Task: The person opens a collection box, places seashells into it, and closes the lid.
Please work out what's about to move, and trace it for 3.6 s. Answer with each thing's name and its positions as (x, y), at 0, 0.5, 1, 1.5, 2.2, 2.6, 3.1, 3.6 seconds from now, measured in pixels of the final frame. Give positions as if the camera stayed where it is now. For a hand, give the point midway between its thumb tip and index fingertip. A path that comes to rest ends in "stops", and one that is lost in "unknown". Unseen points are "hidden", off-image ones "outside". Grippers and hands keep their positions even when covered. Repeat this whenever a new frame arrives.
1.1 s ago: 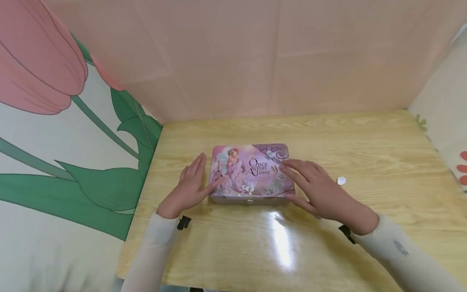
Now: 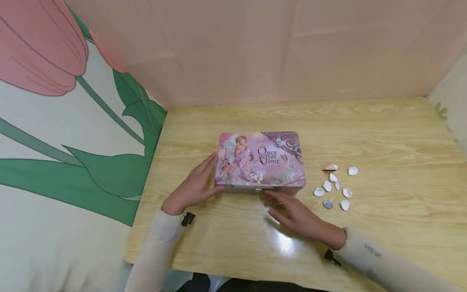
left hand: (230, 172) (230, 172) (230, 172) (230, 172) (229, 170) (229, 165) (227, 156) (226, 149)
right hand: (274, 202) (270, 201) (268, 202) (268, 201) (269, 197) (270, 192) (271, 183) (286, 170)

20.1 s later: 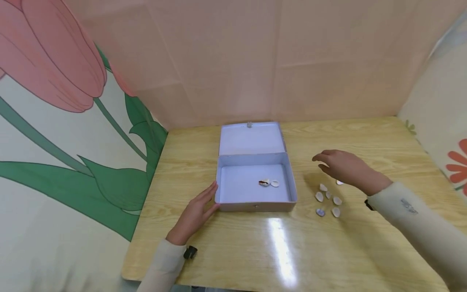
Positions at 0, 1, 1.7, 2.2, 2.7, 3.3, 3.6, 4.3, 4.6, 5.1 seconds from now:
white round seashell: (339, 182) (340, 180) (338, 173) (297, 162) (267, 176) (259, 184) (260, 186) stops
right hand: (326, 166) (345, 182) (342, 174) (304, 164) (272, 177) (267, 186) (270, 185) (288, 173) (323, 165) (329, 188)

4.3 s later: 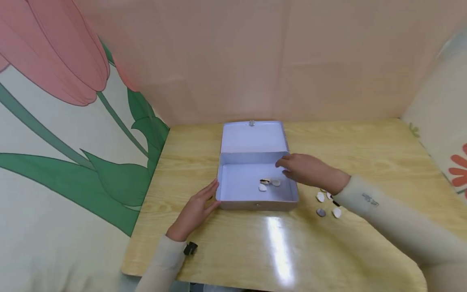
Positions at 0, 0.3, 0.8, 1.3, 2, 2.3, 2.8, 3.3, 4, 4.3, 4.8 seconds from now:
white teardrop-shaped seashell: (323, 190) (323, 190) (323, 190) (325, 187) (316, 173) (304, 164) (273, 164) (267, 169) stops
right hand: (290, 172) (325, 165) (331, 189) (332, 191) (324, 175) (312, 165) (279, 167) (272, 172) (292, 164) (319, 167) (328, 193)

